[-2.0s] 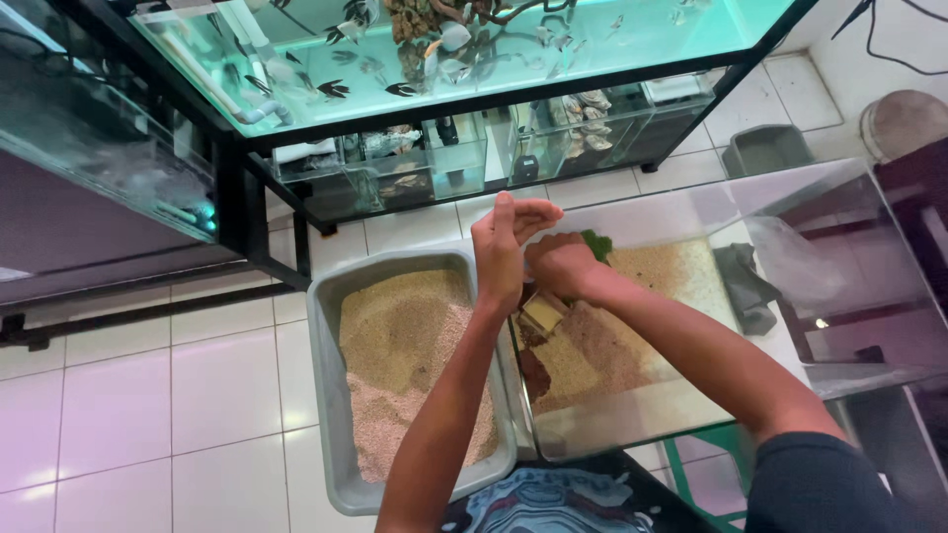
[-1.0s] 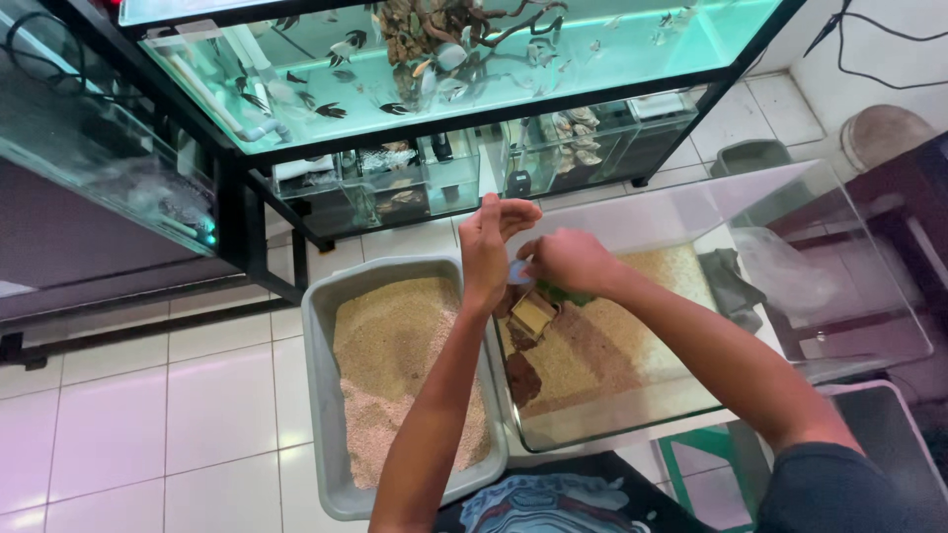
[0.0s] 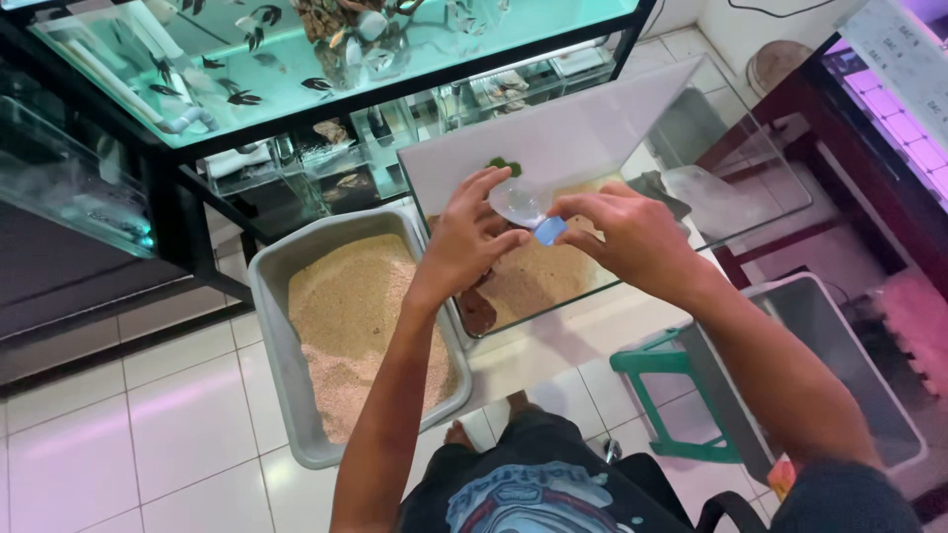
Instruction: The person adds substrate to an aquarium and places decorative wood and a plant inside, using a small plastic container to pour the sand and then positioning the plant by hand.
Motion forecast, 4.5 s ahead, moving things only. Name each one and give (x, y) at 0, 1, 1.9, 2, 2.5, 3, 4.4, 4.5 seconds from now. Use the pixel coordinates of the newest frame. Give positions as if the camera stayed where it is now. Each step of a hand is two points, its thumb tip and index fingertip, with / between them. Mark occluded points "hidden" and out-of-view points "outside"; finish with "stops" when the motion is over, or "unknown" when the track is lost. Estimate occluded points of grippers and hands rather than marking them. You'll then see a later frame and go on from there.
clear cut-bottle scoop with blue cap: (526, 212) (548, 148) (579, 156) stops
left hand: (533, 237)/(511, 168) (457, 191)/(463, 193) (444, 222)/(447, 230) (448, 224)/(445, 236) (468, 190)/(464, 211) (449, 211)/(452, 215) (459, 220)/(456, 232) (456, 218)/(462, 228)
right hand: (556, 238)/(552, 204) (590, 173)/(568, 154) (599, 169)/(581, 153) stops

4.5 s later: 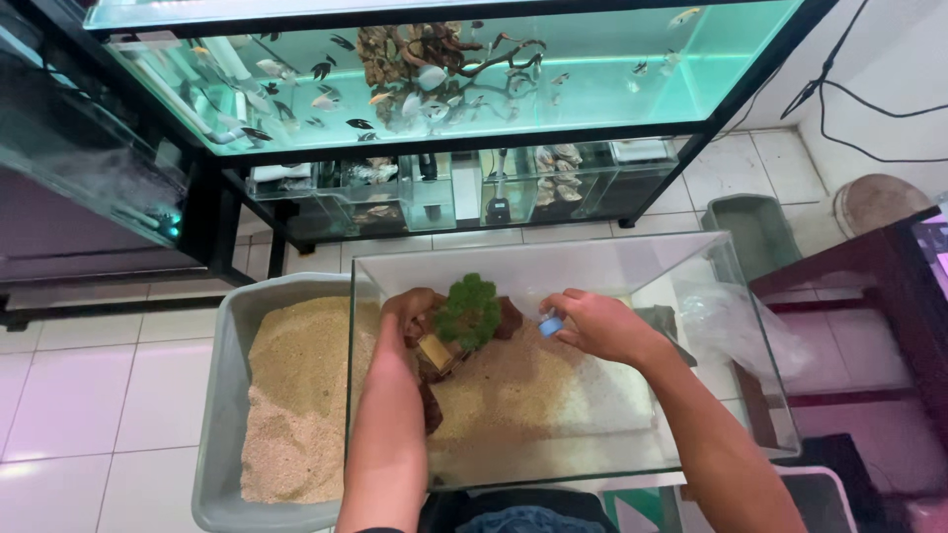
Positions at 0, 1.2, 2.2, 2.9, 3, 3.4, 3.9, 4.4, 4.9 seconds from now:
clear cut-bottle scoop with blue cap: (547, 318) (547, 318) (493, 338) (434, 395) (437, 396) (432, 397) stops
left hand: (434, 308)/(436, 320) (445, 305)/(433, 318) (462, 293)/(467, 294) (422, 357)/(426, 366) (423, 359)/(425, 369) (426, 362)/(428, 374) (421, 363)/(421, 373) stops
right hand: (560, 337)/(547, 313) (562, 338)/(551, 316) (528, 377)/(508, 343) (532, 374)/(495, 351) (522, 362)/(492, 340) (495, 353)/(475, 326) (482, 341)/(466, 319) (469, 341)/(458, 327) (490, 337)/(478, 319)

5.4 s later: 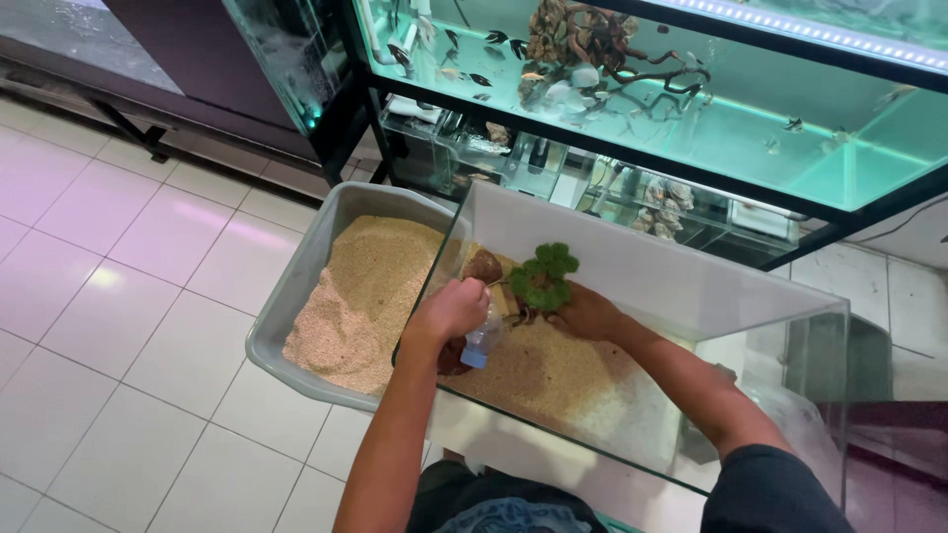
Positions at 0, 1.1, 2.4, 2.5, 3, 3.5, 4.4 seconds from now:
clear cut-bottle scoop with blue cap: (483, 335) (481, 339) (479, 336) (481, 338) (480, 334) (486, 331) (519, 306)
left hand: (491, 292)/(479, 307) (489, 295)/(480, 310) (489, 295)/(478, 309) (488, 295)/(477, 308) (489, 296)/(479, 310) (493, 294)/(485, 312) (506, 270)/(509, 298)
right hand: (546, 317)/(542, 297) (539, 319)/(548, 306) (534, 316)/(531, 295) (534, 314)/(531, 296) (546, 315)/(559, 310) (576, 334)/(566, 332) (527, 340)/(532, 283)

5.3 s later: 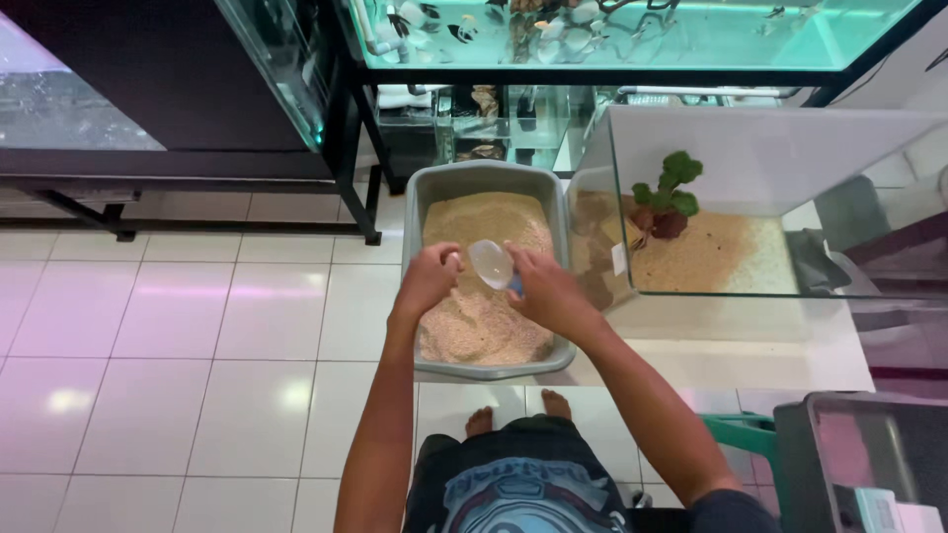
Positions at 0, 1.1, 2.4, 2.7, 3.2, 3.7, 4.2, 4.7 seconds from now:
clear cut-bottle scoop with blue cap: (495, 265) (492, 333) (504, 281) (512, 270) (563, 230) (667, 167) (742, 175) (797, 198)
left hand: (461, 258)/(463, 251) (437, 312)/(442, 307) (439, 241)/(470, 228) (440, 233)/(483, 225) (517, 182)/(550, 202) (631, 111)/(670, 137) (693, 92)/(729, 111) (788, 145)/(777, 159)
right hand: (510, 297)/(508, 246) (498, 348)/(488, 333) (519, 309)/(515, 291) (529, 299)/(528, 288) (584, 280)/(584, 247) (691, 216)/(682, 188) (753, 234)/(755, 196) (823, 248)/(820, 216)

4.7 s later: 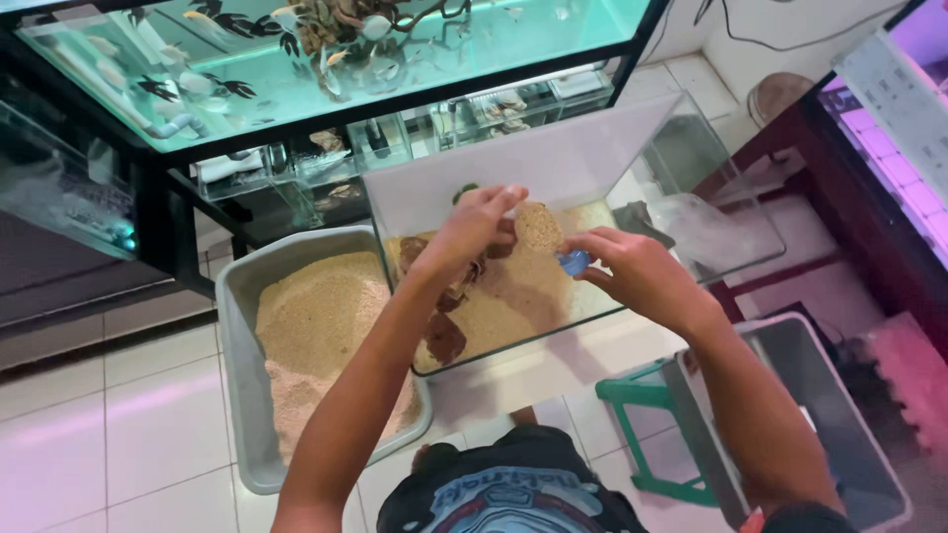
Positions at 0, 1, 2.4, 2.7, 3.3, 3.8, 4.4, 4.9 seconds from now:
clear cut-bottle scoop with blue cap: (544, 235) (566, 249) (532, 245) (533, 246) (529, 246) (535, 236) (535, 233) (528, 233)
left hand: (519, 187)/(527, 193) (512, 260)/(512, 272) (501, 243)/(495, 261) (499, 246)/(492, 262) stops
right hand: (579, 277)/(566, 249) (597, 250)/(592, 241) (543, 255)/(542, 254) (542, 252)/(533, 252) (540, 253)/(523, 249) (542, 250)/(536, 240) (543, 247)/(534, 235) (542, 232)/(526, 223)

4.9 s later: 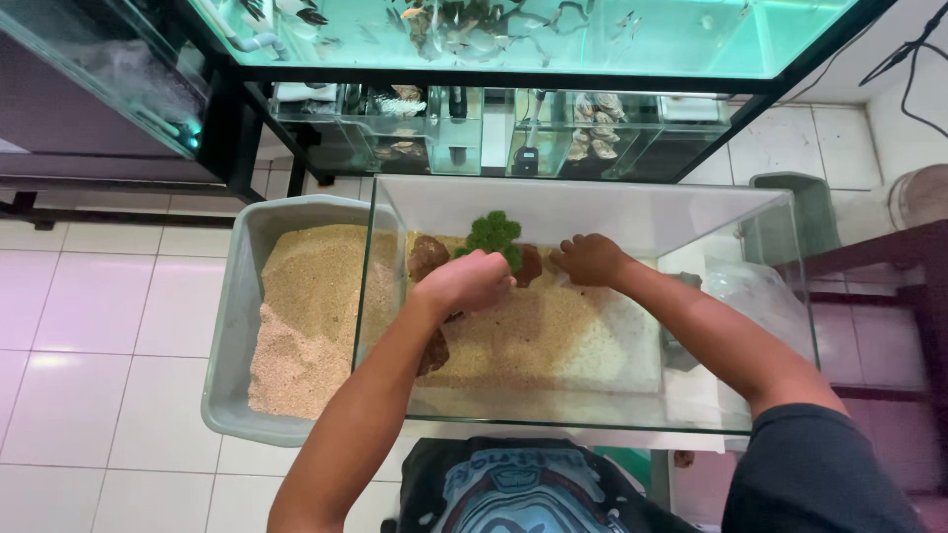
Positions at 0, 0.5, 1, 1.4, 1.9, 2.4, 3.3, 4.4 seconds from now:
clear cut-bottle scoop with blue cap: (557, 268) (554, 263) (555, 271) (559, 275) (563, 280) (552, 291) (549, 306) (243, 345)
left hand: (509, 284)/(491, 293) (509, 287)/(492, 294) (484, 295)/(475, 289) (487, 285)/(476, 293) (496, 293)/(486, 291) (487, 287)/(475, 287) (523, 274)/(531, 271) (208, 318)/(231, 310)
right hand: (571, 273)/(559, 257) (569, 263)/(561, 253) (575, 262)/(565, 261) (581, 270)/(569, 264) (583, 291)/(566, 269) (560, 293)/(553, 283) (587, 334)/(576, 318) (285, 371)/(268, 323)

